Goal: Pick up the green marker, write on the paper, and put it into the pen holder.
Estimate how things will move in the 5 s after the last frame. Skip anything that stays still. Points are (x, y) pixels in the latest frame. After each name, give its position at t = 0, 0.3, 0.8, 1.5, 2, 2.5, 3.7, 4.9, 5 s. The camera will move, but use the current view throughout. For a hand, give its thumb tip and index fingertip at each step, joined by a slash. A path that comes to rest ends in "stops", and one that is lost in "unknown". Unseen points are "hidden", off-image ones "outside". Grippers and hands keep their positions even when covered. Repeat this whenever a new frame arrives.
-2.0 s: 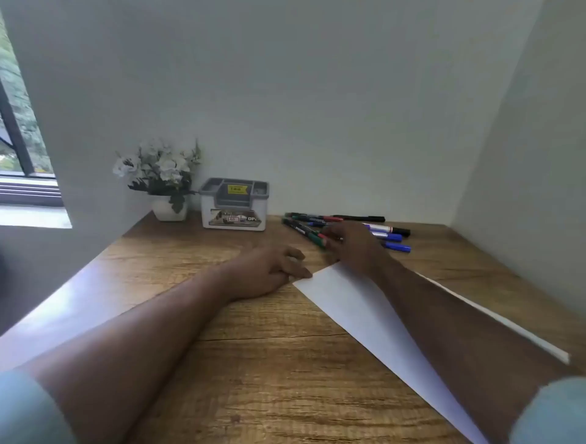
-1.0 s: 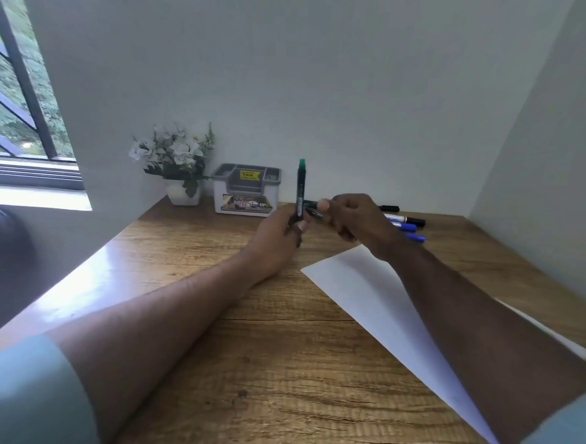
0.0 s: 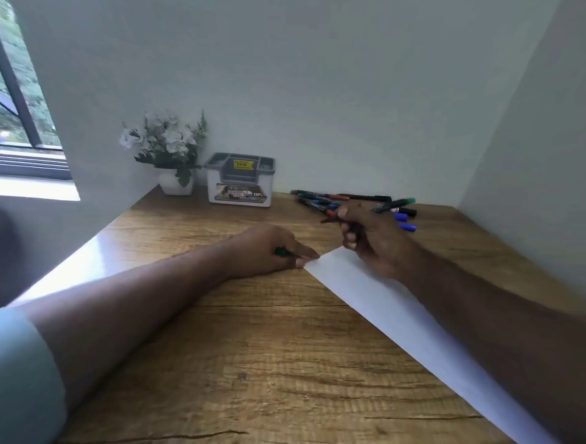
green marker: (368, 211) (355, 218) (347, 231) (344, 233) (345, 232) (346, 231) (347, 228) (359, 215) (356, 213)
left hand: (304, 262)/(318, 253) (298, 263)/(310, 258) (305, 260)/(302, 256) (304, 261)/(300, 258) (305, 260)/(300, 257) (303, 261)/(301, 257) (302, 262)/(302, 256) (295, 236)/(296, 235) (294, 236)/(295, 238)
right hand: (337, 215)/(338, 216) (328, 223)/(330, 227) (316, 246)/(315, 251) (314, 249)/(313, 253) (315, 247)/(315, 252) (315, 247)/(315, 252) (317, 245)/(319, 250) (325, 223)/(334, 221) (325, 220)/(332, 217)

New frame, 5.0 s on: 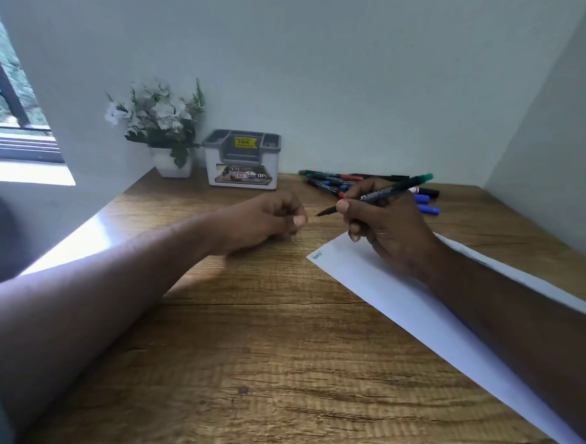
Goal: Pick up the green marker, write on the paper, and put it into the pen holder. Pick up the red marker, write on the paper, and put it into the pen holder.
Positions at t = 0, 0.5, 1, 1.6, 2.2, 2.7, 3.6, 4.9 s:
green marker: (375, 195) (365, 202) (336, 215) (326, 168) (285, 104) (277, 134) stops
red marker: (330, 189) (330, 189) (330, 189) (330, 189) (332, 190) (333, 192) (362, 203) (369, 203)
left hand: (302, 223)/(304, 224) (297, 207)/(304, 208) (298, 205)/(309, 189) (268, 188)/(271, 168) (260, 180)/(264, 172) (268, 180)/(274, 178) (326, 216)/(335, 215) (323, 248)/(309, 237)
right hand: (339, 204)/(347, 200) (339, 206)/(346, 200) (311, 224)/(311, 214) (329, 214)/(310, 153) (267, 119)/(274, 111) (316, 177)/(320, 176) (337, 192)/(333, 207) (341, 218)/(340, 227)

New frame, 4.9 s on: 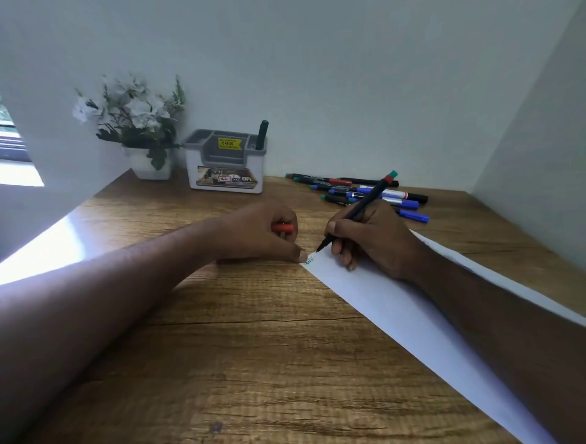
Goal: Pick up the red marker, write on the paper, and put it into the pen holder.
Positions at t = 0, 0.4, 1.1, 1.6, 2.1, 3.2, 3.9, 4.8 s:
red marker: (357, 211) (354, 214) (355, 212) (356, 210) (357, 208) (358, 209) (360, 202) (336, 218)
left hand: (309, 257)/(294, 246) (309, 257)/(293, 245) (308, 257)/(291, 245) (307, 256)/(292, 245) (307, 257)/(291, 245) (307, 257)/(293, 246) (301, 218)/(319, 214) (309, 242)/(322, 184)
right hand: (328, 225)/(326, 235) (326, 231)/(325, 240) (326, 229)/(326, 239) (328, 227)/(328, 236) (330, 225)/(330, 236) (328, 224)/(330, 236) (336, 205)/(336, 202) (307, 229)/(300, 222)

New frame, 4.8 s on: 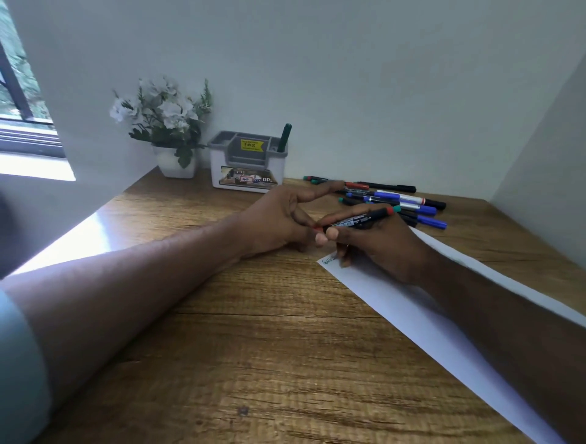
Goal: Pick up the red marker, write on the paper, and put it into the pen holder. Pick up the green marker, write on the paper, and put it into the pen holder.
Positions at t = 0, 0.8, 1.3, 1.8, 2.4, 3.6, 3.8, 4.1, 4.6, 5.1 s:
red marker: (355, 221) (326, 122) (282, 123) (280, 127) stops
green marker: (328, 184) (328, 184) (328, 184) (324, 182) (340, 164) (393, 209) stops
left hand: (328, 243)/(342, 188) (274, 201)/(270, 159) (276, 204)/(272, 152) (277, 197)/(288, 176) (312, 186)/(314, 172) (328, 247)/(342, 242) stops
right hand: (327, 230)/(320, 224) (318, 133)/(353, 57) (286, 125)/(284, 99) (321, 187)/(318, 182) (345, 160)/(356, 146) (366, 218)/(363, 226) (362, 222)/(360, 231) stops

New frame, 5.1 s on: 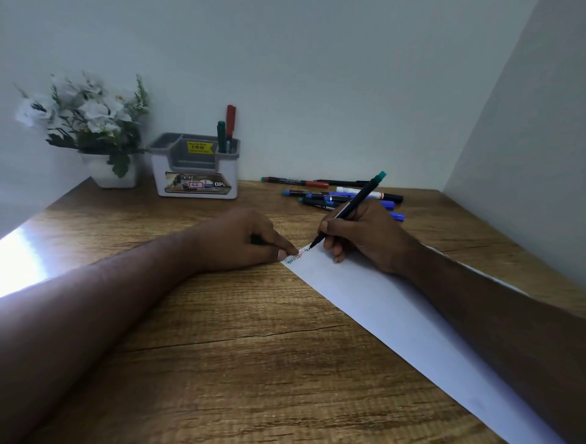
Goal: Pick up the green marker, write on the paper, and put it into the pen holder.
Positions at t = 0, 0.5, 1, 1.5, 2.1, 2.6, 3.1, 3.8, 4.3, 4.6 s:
green marker: (348, 209) (350, 208) (350, 208) (352, 206) (358, 200) (343, 196) (318, 211) (301, 146) (239, 108) (235, 129)
left hand: (285, 250)/(302, 245) (285, 250)/(302, 245) (285, 250)/(302, 244) (286, 250)/(303, 243) (288, 249)/(300, 247) (275, 213)/(287, 206) (281, 199)/(303, 195) (220, 182)/(221, 164) (231, 192)/(228, 160) (244, 201)/(254, 180)
right hand: (322, 225)/(320, 234) (323, 224)/(321, 233) (323, 224)/(322, 232) (326, 221)/(324, 231) (327, 213)/(324, 221) (319, 200)/(317, 195) (292, 220)/(290, 214) (301, 188)/(278, 140) (233, 124)/(243, 74) (287, 162)/(283, 159)

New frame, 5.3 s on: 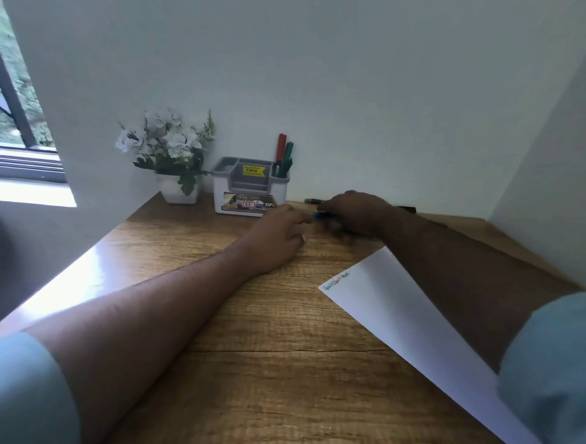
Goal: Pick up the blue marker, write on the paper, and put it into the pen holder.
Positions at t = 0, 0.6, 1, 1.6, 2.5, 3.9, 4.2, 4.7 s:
blue marker: (337, 217) (333, 216) (397, 247) (424, 234) (386, 239) stops
left hand: (304, 235)/(315, 217) (318, 223)/(315, 194) (356, 250)/(364, 253) (338, 272)/(348, 262) (343, 285)/(353, 264) (332, 285)/(345, 266) stops
right hand: (336, 221)/(319, 209) (330, 215)/(329, 209) (366, 230)/(359, 241) (391, 240)/(398, 239) (355, 253)/(355, 261) stops

